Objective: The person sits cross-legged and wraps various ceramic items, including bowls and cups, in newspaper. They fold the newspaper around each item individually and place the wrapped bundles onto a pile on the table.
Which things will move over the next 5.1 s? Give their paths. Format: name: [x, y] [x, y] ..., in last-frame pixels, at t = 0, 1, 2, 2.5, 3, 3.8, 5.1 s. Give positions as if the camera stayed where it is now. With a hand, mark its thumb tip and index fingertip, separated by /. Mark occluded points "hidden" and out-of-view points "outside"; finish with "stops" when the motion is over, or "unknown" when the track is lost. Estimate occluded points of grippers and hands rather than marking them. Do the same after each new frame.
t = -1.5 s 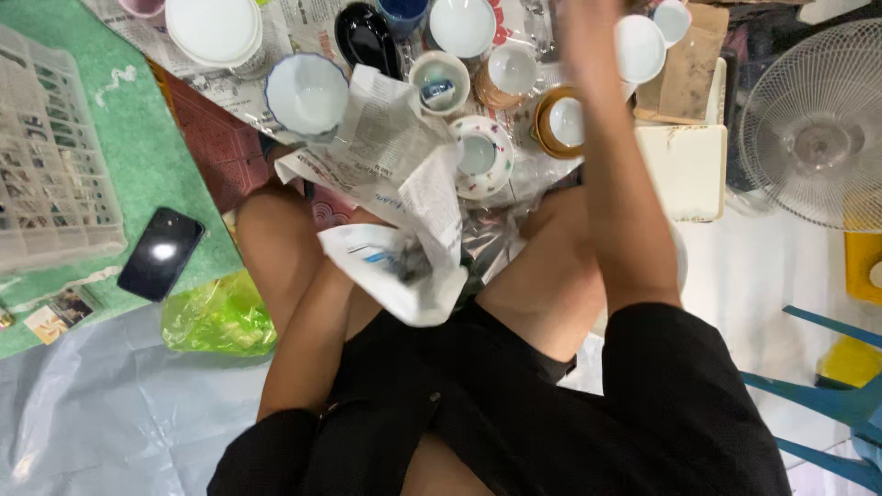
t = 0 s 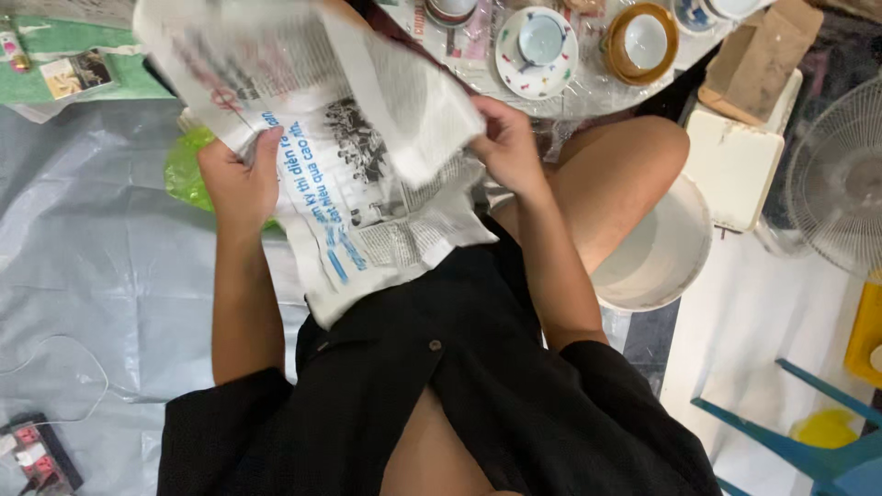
printed newspaper sheet: [351, 145] [373, 167] [359, 188] [374, 148] [374, 146] [367, 122] [376, 138]
left hand: [282, 134]/[275, 126] [272, 177]/[293, 177] [390, 153]/[355, 103] [352, 107]/[311, 100] [310, 105]/[312, 113] [326, 138]/[317, 127] [343, 142]/[342, 134]
right hand: [463, 133]/[457, 109] [458, 153]/[445, 154] [407, 156]/[419, 134] [433, 154]/[453, 61] [476, 129]/[464, 78] [440, 102]/[445, 48] [412, 128]/[431, 66]

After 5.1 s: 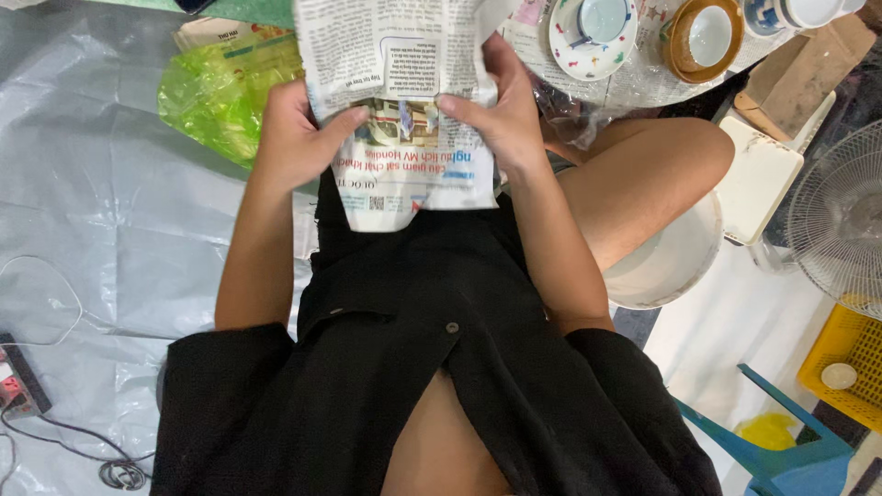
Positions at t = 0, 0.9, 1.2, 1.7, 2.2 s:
printed newspaper sheet: [400, 107] [390, 148] [392, 117] [388, 128] [351, 99]
left hand: [362, 107]/[362, 96] [363, 125]/[333, 85] [324, 74]/[320, 62] [405, 89]/[410, 70] [355, 107]/[348, 75]
right hand: [441, 102]/[471, 33] [417, 132]/[439, 59] [444, 88]/[447, 68] [429, 118]/[405, 63] [398, 119]/[408, 12]

